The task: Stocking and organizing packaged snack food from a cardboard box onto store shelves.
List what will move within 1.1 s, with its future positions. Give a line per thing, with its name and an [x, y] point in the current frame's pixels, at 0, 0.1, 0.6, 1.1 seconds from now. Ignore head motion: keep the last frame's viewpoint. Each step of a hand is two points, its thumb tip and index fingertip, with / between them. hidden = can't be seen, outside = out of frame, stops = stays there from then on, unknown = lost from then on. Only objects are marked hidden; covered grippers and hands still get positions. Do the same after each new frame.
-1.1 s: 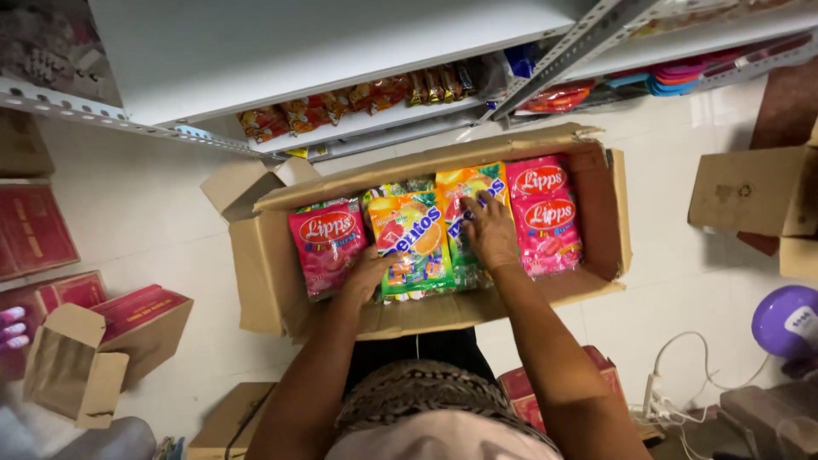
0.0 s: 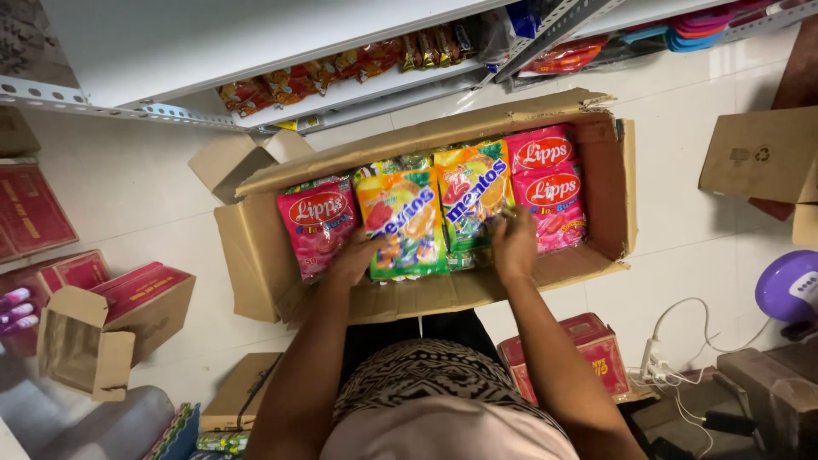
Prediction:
Mentos fruit candy bag: [403, 225] [400, 233] [460, 225] [469, 222]
left hand: [390, 238]/[388, 224] [387, 248]/[390, 238] [453, 247]/[454, 237] [458, 244]/[429, 215]
right hand: [499, 217]/[509, 203] [495, 236]/[514, 223] [488, 225]/[492, 216] [481, 232]/[513, 198]

